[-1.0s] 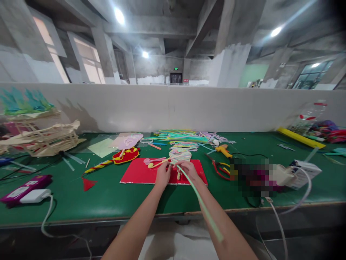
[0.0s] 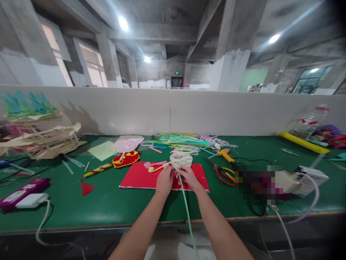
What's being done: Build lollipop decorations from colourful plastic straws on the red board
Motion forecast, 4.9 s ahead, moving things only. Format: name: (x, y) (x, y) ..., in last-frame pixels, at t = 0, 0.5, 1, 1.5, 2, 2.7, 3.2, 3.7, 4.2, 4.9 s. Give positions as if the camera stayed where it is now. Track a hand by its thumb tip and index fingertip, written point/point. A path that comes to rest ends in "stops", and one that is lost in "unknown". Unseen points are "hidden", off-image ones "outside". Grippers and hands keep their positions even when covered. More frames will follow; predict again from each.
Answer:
long pale green straw: (187, 207) (187, 207) (188, 211) (188, 211) (195, 200) (196, 200) stops
left hand: (173, 171)/(176, 171) (173, 171)/(175, 172) (174, 171)/(175, 171) (172, 170)/(175, 170) (174, 170)/(175, 173) (175, 172)/(175, 172) (176, 171)/(177, 173) (177, 173)/(178, 175) stops

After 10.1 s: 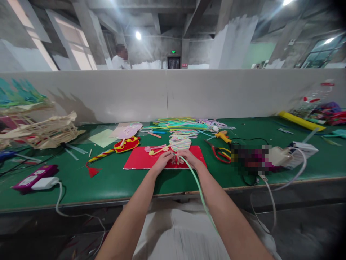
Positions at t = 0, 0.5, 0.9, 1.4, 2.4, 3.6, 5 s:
long pale green straw: (197, 181) (196, 180) (179, 179) (193, 176) (192, 172) (191, 168) (189, 135)
left hand: (175, 154)/(174, 160) (173, 154)/(173, 158) (172, 152)/(170, 157) (175, 154)/(175, 160) (173, 153)/(171, 158) (167, 151)/(167, 154) (173, 154)/(173, 156)
right hand: (178, 155)/(179, 159) (178, 154)/(178, 159) (175, 156)/(174, 159) (178, 156)/(179, 159) (176, 154)/(176, 158) (176, 153)/(174, 156) (176, 149)/(176, 152)

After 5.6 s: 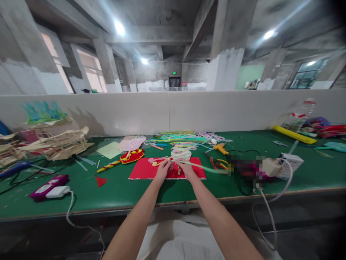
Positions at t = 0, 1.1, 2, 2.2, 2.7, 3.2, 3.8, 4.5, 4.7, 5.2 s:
long pale green straw: (199, 166) (189, 146) (194, 152) (186, 145) (197, 170) (189, 145) (197, 171) (190, 149) (189, 145) (194, 151)

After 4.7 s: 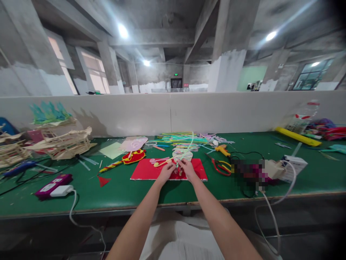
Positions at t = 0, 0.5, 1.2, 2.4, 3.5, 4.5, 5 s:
long pale green straw: (190, 146) (195, 153) (191, 150) (198, 161) (195, 171) (184, 144) (197, 168)

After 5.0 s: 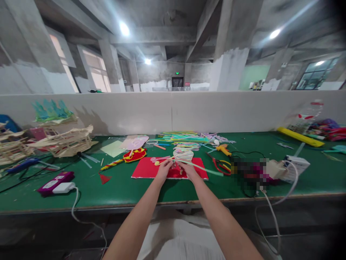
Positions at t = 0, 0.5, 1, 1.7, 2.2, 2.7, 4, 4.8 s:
long pale green straw: (198, 167) (197, 160) (191, 149) (192, 148) (195, 151) (181, 142) (186, 147) (196, 157)
left hand: (174, 162)/(173, 164) (175, 163)/(174, 165) (176, 164)/(176, 167) (177, 165)/(176, 167) (176, 164)/(175, 167) (179, 167)/(178, 170) (178, 166)/(178, 170) (175, 163)/(176, 165)

